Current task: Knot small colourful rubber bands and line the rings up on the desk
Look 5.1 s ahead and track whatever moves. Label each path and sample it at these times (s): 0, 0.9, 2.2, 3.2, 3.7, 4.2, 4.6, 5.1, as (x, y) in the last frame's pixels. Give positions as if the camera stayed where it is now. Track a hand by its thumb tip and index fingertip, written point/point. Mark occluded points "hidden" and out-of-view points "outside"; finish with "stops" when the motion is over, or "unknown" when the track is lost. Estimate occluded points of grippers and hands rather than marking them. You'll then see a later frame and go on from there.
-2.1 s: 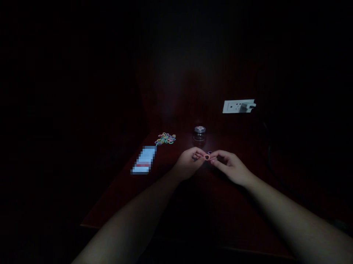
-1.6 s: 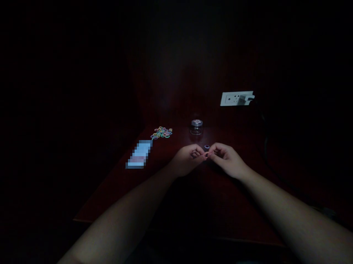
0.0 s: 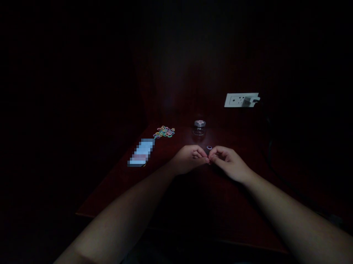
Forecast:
pink rubber band: (209, 160) (209, 158) (208, 156) (198, 150) (197, 148) stops
left hand: (209, 160)/(207, 158) (210, 162)/(208, 160) (206, 155)/(207, 159) (198, 148)/(197, 149) (198, 149)/(198, 145) (206, 161)/(201, 148) (211, 163)/(202, 148) (201, 155)/(195, 140)
right hand: (209, 157)/(210, 160) (207, 160)/(210, 161) (209, 156)/(210, 160) (202, 162)/(198, 151) (204, 160)/(203, 147) (204, 157)/(207, 146) unknown

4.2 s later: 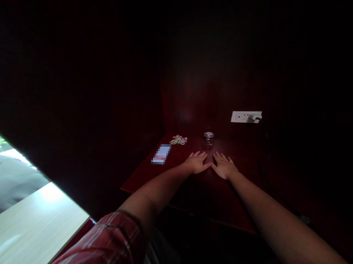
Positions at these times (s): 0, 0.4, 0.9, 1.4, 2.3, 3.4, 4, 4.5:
left hand: (211, 165)/(207, 154) (214, 166)/(208, 155) (207, 160)/(203, 148) (208, 156)/(208, 156) stops

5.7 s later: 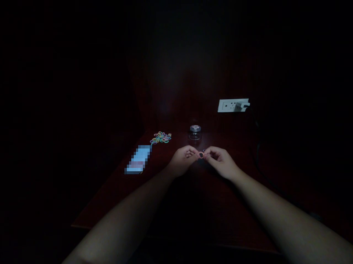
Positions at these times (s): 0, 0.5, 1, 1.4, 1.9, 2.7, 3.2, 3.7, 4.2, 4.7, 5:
left hand: (202, 155)/(199, 155) (201, 155)/(201, 155) (202, 156)/(201, 153) (197, 156)/(196, 153) (193, 155)/(195, 152) (204, 159)/(199, 157) (204, 159)/(201, 156) (203, 158)/(200, 158) (201, 157)/(200, 158) (200, 158)/(199, 163) (200, 159)/(198, 165)
right hand: (203, 155)/(203, 158) (203, 155)/(204, 159) (203, 155)/(204, 158) (212, 150)/(209, 152) (208, 158)/(205, 151) (203, 157)/(200, 157) (202, 158)/(203, 159) (202, 158)/(203, 160) (203, 156)/(204, 160) (205, 155)/(205, 158) (206, 154)/(206, 158)

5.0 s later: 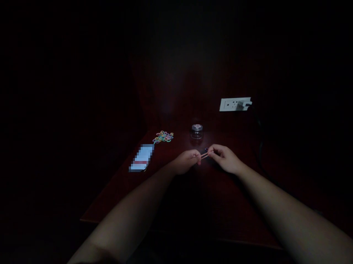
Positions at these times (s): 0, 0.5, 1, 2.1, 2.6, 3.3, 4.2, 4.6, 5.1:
pink rubber band: (205, 155) (203, 158) (202, 156) (203, 157) (203, 157) (204, 155) (198, 150) stops
left hand: (202, 157)/(200, 164) (202, 157)/(200, 161) (201, 156)/(202, 155) (204, 160)/(201, 158) (204, 159)/(201, 158) (200, 156)/(201, 159) (197, 149)/(197, 148) (207, 164)/(203, 150) unknown
right hand: (208, 153)/(208, 156) (205, 156)/(206, 159) (203, 160)/(205, 162) (203, 161)/(205, 163) (204, 159)/(205, 162) (208, 155)/(209, 160) (214, 157)/(206, 148) (210, 157)/(205, 149) (209, 158)/(206, 148)

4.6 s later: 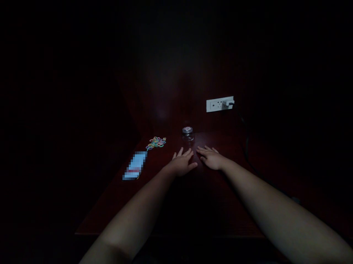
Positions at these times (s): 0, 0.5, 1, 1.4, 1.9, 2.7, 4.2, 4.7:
green rubber band: hidden hidden hidden hidden hidden (184, 153) (192, 158) (193, 156)
right hand: (201, 157)/(196, 150) (201, 158)/(197, 149) (199, 159)/(197, 150) (203, 157)/(202, 145) (199, 164)/(202, 150) (194, 163)/(194, 151) (192, 158)/(194, 160) (194, 155)/(196, 158)

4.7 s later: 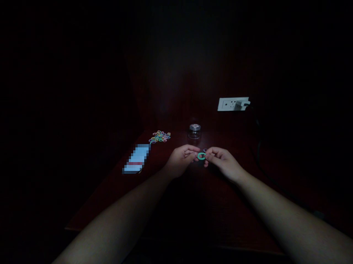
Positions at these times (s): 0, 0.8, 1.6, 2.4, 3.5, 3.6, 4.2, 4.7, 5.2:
green rubber band: (202, 156) (203, 157) (202, 158) (201, 157) (202, 161) (202, 160) (201, 160) (203, 159) (202, 163)
left hand: (199, 154)/(200, 151) (197, 152)/(197, 149) (201, 159)/(199, 154) (201, 157)/(197, 154) (203, 161)/(199, 156) (204, 162)/(202, 159) (200, 160)/(198, 165) (200, 162)/(198, 167) (201, 163)/(200, 168)

